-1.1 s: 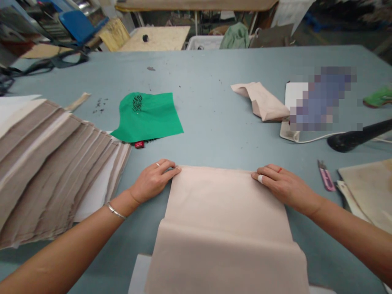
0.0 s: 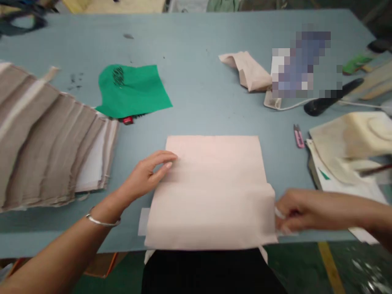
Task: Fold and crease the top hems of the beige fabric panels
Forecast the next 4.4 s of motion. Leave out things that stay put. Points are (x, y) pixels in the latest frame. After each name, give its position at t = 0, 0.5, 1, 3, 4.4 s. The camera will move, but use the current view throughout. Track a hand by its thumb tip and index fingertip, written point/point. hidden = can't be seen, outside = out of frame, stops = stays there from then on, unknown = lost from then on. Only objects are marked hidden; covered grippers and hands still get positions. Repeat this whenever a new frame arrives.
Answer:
beige fabric panel: (211, 214) (217, 206) stops
beige fabric panel: (214, 158) (230, 154) (224, 154) (216, 158) (213, 161)
left hand: (171, 165)/(178, 160) (156, 160)/(158, 159) (171, 157)/(166, 165) (171, 138)/(173, 134) (165, 143)/(171, 143)
right hand: (277, 229)/(299, 231) (183, 160)/(184, 163) (187, 162)/(186, 165) unknown

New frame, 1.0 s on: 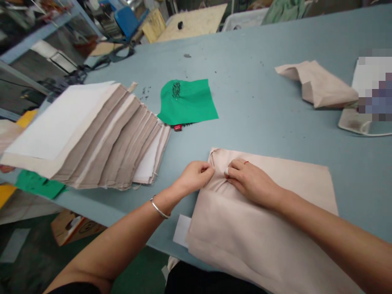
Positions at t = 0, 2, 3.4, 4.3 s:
beige fabric panel: (279, 180) (265, 180) (257, 180) (262, 181)
left hand: (215, 170)/(209, 177) (217, 149)/(218, 145) (210, 153)/(214, 153) (204, 152)/(214, 151)

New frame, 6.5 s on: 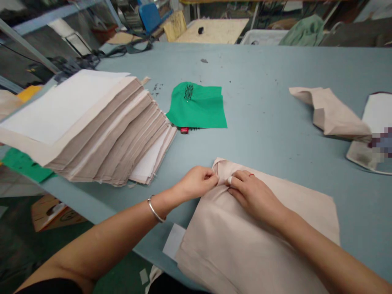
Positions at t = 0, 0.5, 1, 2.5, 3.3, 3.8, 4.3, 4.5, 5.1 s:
beige fabric panel: (279, 196) (261, 201) (264, 203) (261, 202) (259, 202) (262, 206) (256, 235) (253, 249) (253, 249)
beige fabric panel: hidden hidden hidden hidden hidden hidden (298, 201) (298, 201) (279, 192)
left hand: (218, 178)/(213, 185) (230, 163)/(228, 164) (226, 160)/(229, 153) (212, 161)/(219, 162) (207, 163)/(219, 162) (203, 166)/(212, 163) (225, 203)/(236, 200) (224, 228)/(237, 229) (213, 183)/(213, 183)
right hand: (230, 189)/(229, 190) (229, 168)/(228, 158) (272, 177)/(273, 177) (293, 191)/(283, 189) (360, 212)/(338, 205) (349, 208)/(346, 213) unknown

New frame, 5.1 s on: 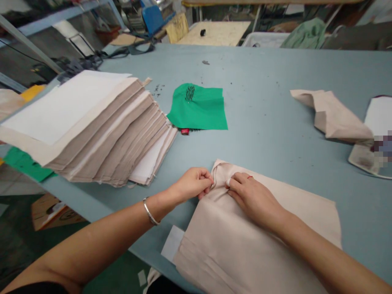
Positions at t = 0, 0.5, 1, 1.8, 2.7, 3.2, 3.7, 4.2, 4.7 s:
beige fabric panel: (279, 196) (271, 193) (270, 203) (256, 199) (265, 204) (263, 204) (265, 206) (251, 243) (254, 240)
beige fabric panel: hidden hidden hidden hidden hidden hidden hidden (272, 193) (282, 197)
left hand: (212, 185)/(213, 185) (228, 164)/(227, 171) (225, 163)/(222, 164) (218, 163)/(224, 166) (212, 162)/(221, 164) (208, 164)/(221, 164) (206, 167)/(219, 160) (205, 162)/(212, 158) (206, 178)/(211, 175)
right hand: (230, 190)/(231, 193) (235, 189)/(233, 189) (290, 197)/(309, 204) (263, 179)/(251, 173) (294, 194)/(283, 193) (345, 213)/(322, 207) (343, 207)/(344, 216) (284, 250)/(308, 272) (232, 187)/(232, 188)

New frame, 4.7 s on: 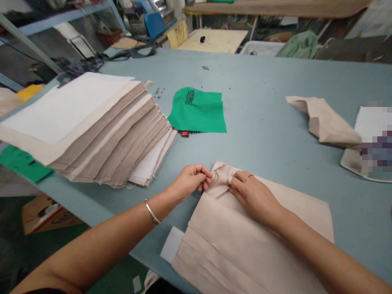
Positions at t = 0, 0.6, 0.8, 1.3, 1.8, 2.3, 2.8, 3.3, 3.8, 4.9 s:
beige fabric panel: (279, 198) (260, 202) (260, 200) (256, 200) (255, 203) (258, 200) (263, 201) (260, 202) (260, 199) hidden
left hand: (206, 179)/(210, 177) (228, 168)/(226, 170) (225, 169)/(221, 169) (219, 161)/(226, 161) (219, 167)/(226, 170) (214, 166)/(219, 167) (210, 165)/(219, 166) (208, 168)/(219, 166) (205, 168)/(214, 163) (203, 165)/(207, 160)
right hand: (231, 189)/(231, 189) (231, 173)/(227, 164) (242, 181)/(246, 177) (255, 175)/(251, 174) (259, 181)/(245, 176) (270, 188)/(263, 187) (313, 204)/(298, 200) (356, 213)/(342, 209) (346, 218)/(345, 224) unknown

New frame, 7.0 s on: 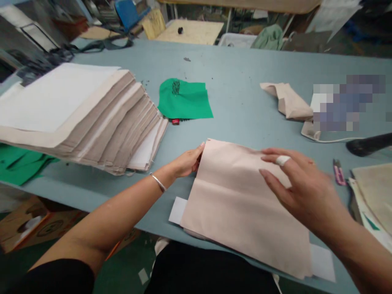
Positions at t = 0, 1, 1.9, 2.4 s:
beige fabric panel: (245, 192) (250, 216) (248, 228) (249, 219)
left hand: (206, 142)/(214, 159) (193, 222)/(205, 230) (217, 195)/(219, 195) (213, 180)/(215, 181)
right hand: (264, 170)/(261, 159) (304, 185)/(298, 183) (251, 247)/(250, 249) (243, 242)/(244, 240)

